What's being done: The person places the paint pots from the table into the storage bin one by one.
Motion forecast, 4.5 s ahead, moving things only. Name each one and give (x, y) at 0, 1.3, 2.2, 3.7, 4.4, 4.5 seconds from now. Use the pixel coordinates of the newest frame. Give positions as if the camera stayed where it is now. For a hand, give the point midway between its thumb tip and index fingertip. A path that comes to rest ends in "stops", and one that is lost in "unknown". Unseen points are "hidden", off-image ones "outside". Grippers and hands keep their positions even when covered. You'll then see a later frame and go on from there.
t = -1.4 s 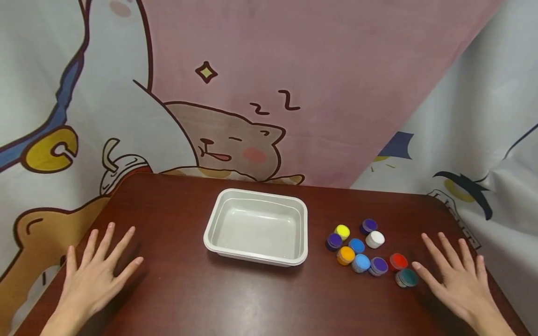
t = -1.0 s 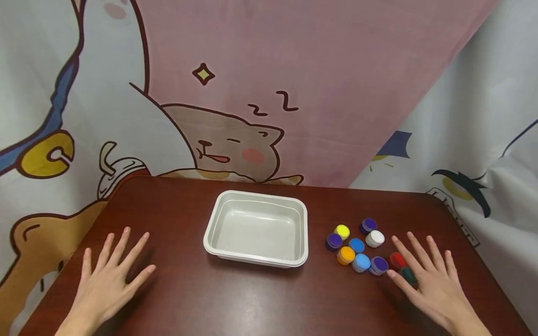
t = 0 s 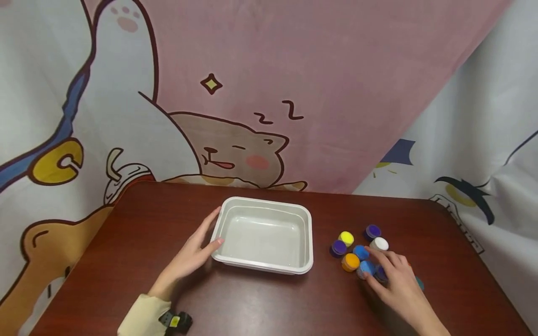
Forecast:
light blue paint pot: (366, 269) (357, 263) (300, 249) (243, 239) (241, 246) (240, 246)
left hand: (227, 225) (237, 233) stops
right hand: (369, 262) (364, 262) (307, 247) (248, 239) (246, 243) (246, 245)

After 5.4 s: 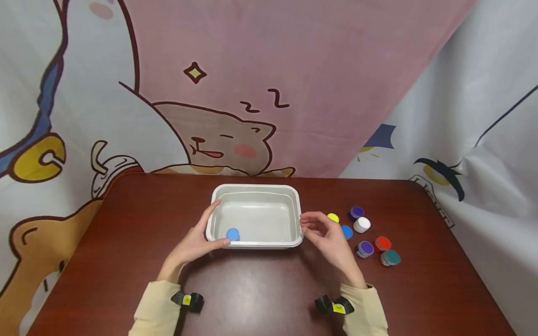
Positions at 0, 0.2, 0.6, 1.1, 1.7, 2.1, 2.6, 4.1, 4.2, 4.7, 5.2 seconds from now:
dark green paint pot: (390, 258) (390, 258) (390, 258) (390, 258) (391, 258) (393, 253) (368, 236) (254, 224) (250, 228) (248, 232) (247, 234)
right hand: (307, 224) (330, 228) (369, 237) (397, 249) (400, 254) (399, 248) (374, 232) (257, 224) (253, 227) (251, 232) (258, 223)

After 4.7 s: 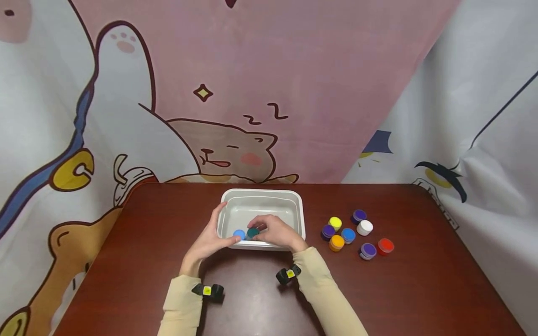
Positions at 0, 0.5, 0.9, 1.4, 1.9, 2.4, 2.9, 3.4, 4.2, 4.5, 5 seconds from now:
purple paint pot: (367, 251) (367, 251) (367, 251) (367, 251) (367, 251) (367, 250) (368, 249) (367, 245) (334, 222) (302, 219) (276, 226)
right hand: (256, 234) (263, 225) (289, 223) (348, 231) (374, 243) (379, 251) (375, 248) (374, 244) (339, 222) (308, 219) (281, 226)

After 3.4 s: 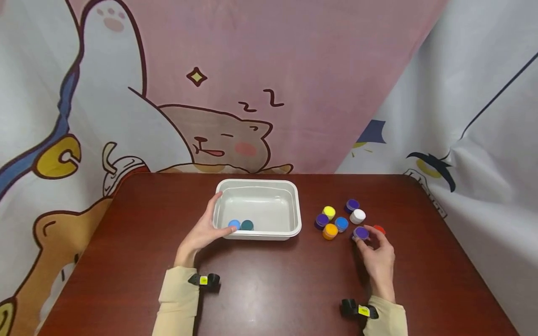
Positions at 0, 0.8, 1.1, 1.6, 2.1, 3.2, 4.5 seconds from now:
purple paint pot: (361, 234) (328, 212) (298, 208) (272, 215) (263, 219) (259, 224) (259, 224)
right hand: (368, 233) (334, 211) (303, 208) (276, 215) (267, 219) (296, 204) (334, 230)

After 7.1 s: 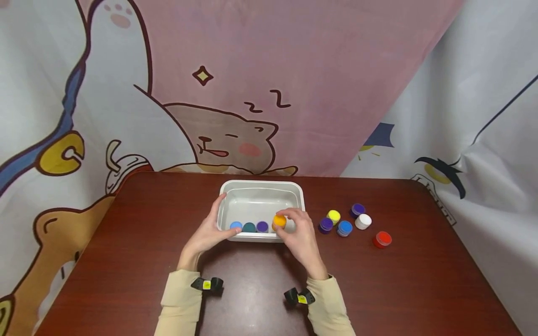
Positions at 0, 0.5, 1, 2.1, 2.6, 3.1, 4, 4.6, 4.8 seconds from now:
medium blue paint pot: (345, 229) (345, 229) (345, 229) (345, 229) (345, 228) (345, 228) (336, 223) (332, 217) (329, 212)
right hand: (281, 222) (279, 220) (284, 219) (350, 220) (350, 227) (350, 225) (342, 221) (336, 216) (332, 211)

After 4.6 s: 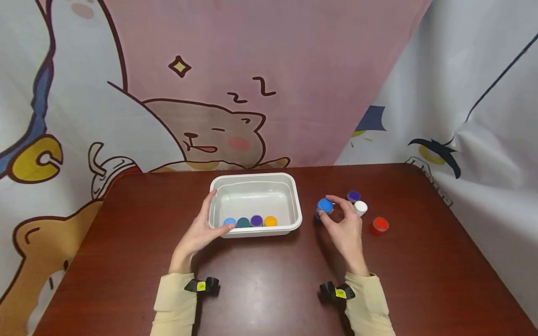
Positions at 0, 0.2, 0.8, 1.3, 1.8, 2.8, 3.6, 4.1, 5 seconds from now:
medium blue paint pot: (324, 207) (321, 202) (303, 204) (272, 203) (236, 204) (227, 213) stops
right hand: (330, 206) (326, 201) (307, 202) (276, 203) (240, 202) (233, 210) (258, 197) (288, 195) (330, 208)

